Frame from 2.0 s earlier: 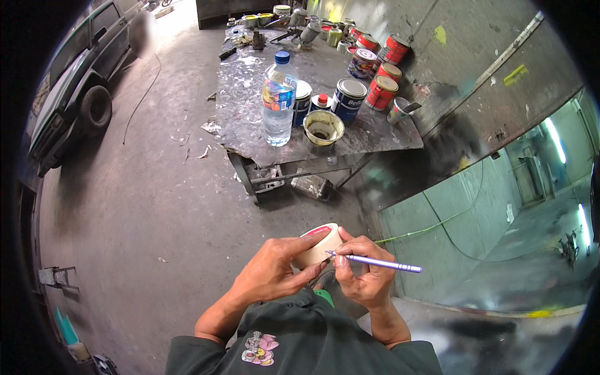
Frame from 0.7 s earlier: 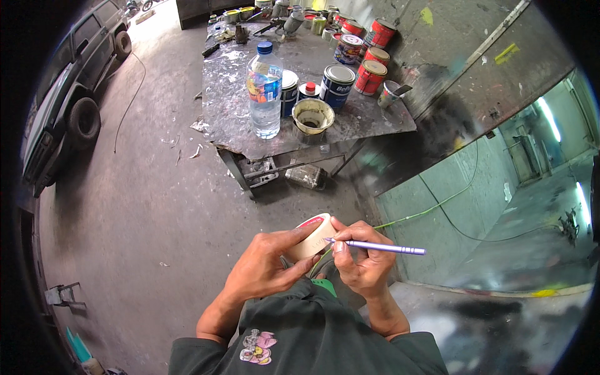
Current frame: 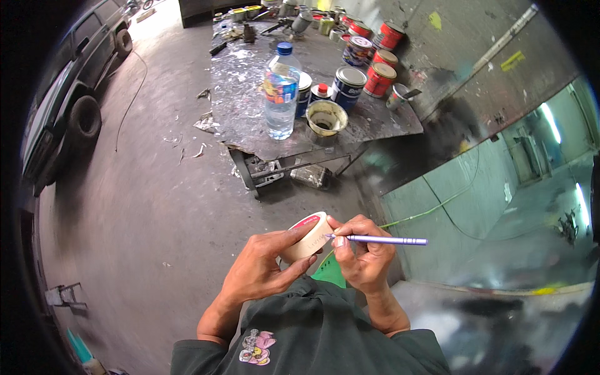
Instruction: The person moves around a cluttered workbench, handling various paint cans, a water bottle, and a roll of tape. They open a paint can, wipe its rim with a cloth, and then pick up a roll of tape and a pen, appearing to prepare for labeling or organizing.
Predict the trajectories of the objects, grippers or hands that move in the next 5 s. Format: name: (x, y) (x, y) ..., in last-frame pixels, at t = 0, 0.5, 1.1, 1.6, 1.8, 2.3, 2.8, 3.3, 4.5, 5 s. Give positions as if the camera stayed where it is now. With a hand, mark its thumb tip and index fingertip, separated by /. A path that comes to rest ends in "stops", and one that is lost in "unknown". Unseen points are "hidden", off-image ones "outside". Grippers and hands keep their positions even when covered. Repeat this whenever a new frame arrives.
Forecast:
roll of masking tape: (307, 235) (242, 212) (140, 175) (100, 143) (93, 132) (106, 90) (135, 50) (159, 33) (197, 11) (221, 15)
purple pen: (377, 240) (308, 218) (162, 160) (112, 133) (103, 124) (115, 83) (140, 45) (165, 29) (234, 10) (229, 26)
left hand: (312, 260)/(315, 224) (250, 243)/(239, 206) (156, 194)/(144, 168) (112, 158)/(105, 139) (102, 144)/(97, 127) (110, 103)/(110, 87) (137, 61)/(139, 52) (157, 38)/(162, 33) (198, 11)/(200, 12) (225, 21)/(224, 15)
right hand: (337, 237)/(337, 233) (285, 199)/(278, 187) (151, 166)/(152, 155) (106, 137)/(108, 128) (99, 125)/(102, 119) (115, 85)/(114, 79) (139, 48)/(138, 43) (163, 29)/(165, 28) (235, 9)/(239, 7) (231, 23)/(234, 24)

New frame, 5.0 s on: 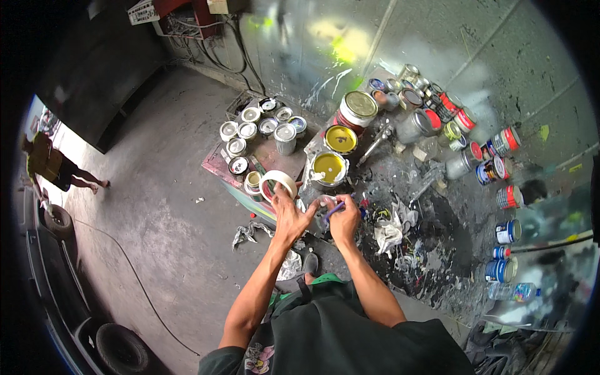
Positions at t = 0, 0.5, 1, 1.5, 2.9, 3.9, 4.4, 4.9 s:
roll of masking tape: (277, 187) (288, 177) (290, 169) (287, 165) (234, 229) hidden hidden hidden
purple pen: (334, 210) (328, 206) (331, 201) (346, 194) hidden hidden (387, 59) (394, 44)
white-stained paint can with yellow top: (329, 172) (329, 172) (329, 172) (329, 172) (369, 141) (387, 66) stops
left hand: (313, 203)/(285, 183) (310, 190)/(293, 172) (311, 184)/(298, 165) (307, 178)/(294, 160) (253, 237)/(237, 228) (222, 312)/(213, 314) (225, 304)/(228, 305) (228, 309)/(230, 308)
right hand: (327, 198)/(336, 199) (328, 192)/(333, 193) (333, 190)/(338, 189) (346, 183)/(352, 183) (386, 135)/(392, 139) (395, 66)/(402, 68) (391, 59)/(395, 56) (388, 63)/(388, 60)

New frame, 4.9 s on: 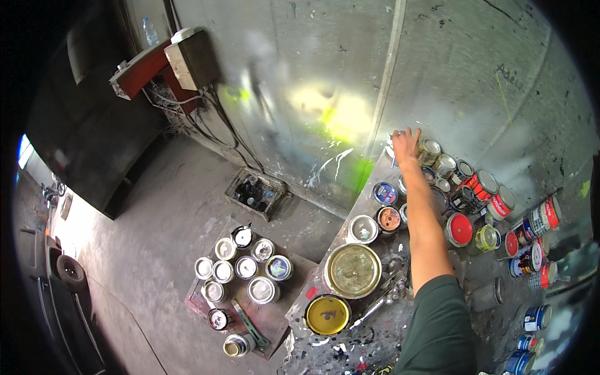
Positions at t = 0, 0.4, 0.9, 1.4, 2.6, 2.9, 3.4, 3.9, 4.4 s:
purple pen: (407, 119) (422, 99) outside outside outside outside outside outside outside
right hand: (399, 138)/(399, 132) (414, 77)/(418, 73) outside outside outside outside outside outside outside

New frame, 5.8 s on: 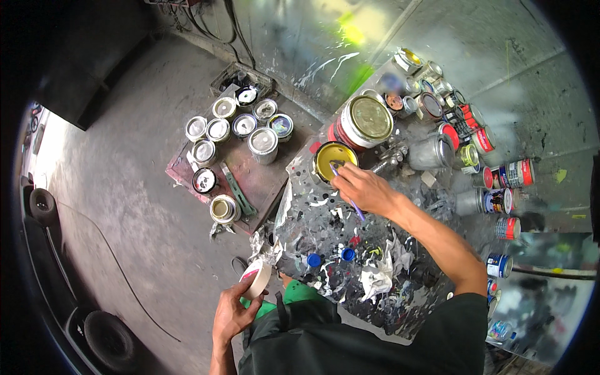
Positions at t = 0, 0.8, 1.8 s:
roll of masking tape: (255, 278) (251, 280) (247, 290)
purple pen: (349, 194) (387, 170) (417, 171)
yellow paint can lid: (336, 160) (348, 152) (361, 159)
left hand: (260, 298)/(258, 274) (258, 300)/(255, 277) (250, 308)/(247, 285)
right hand: (344, 191)/(340, 183) (371, 160)/(374, 155) (393, 160)/(401, 156)

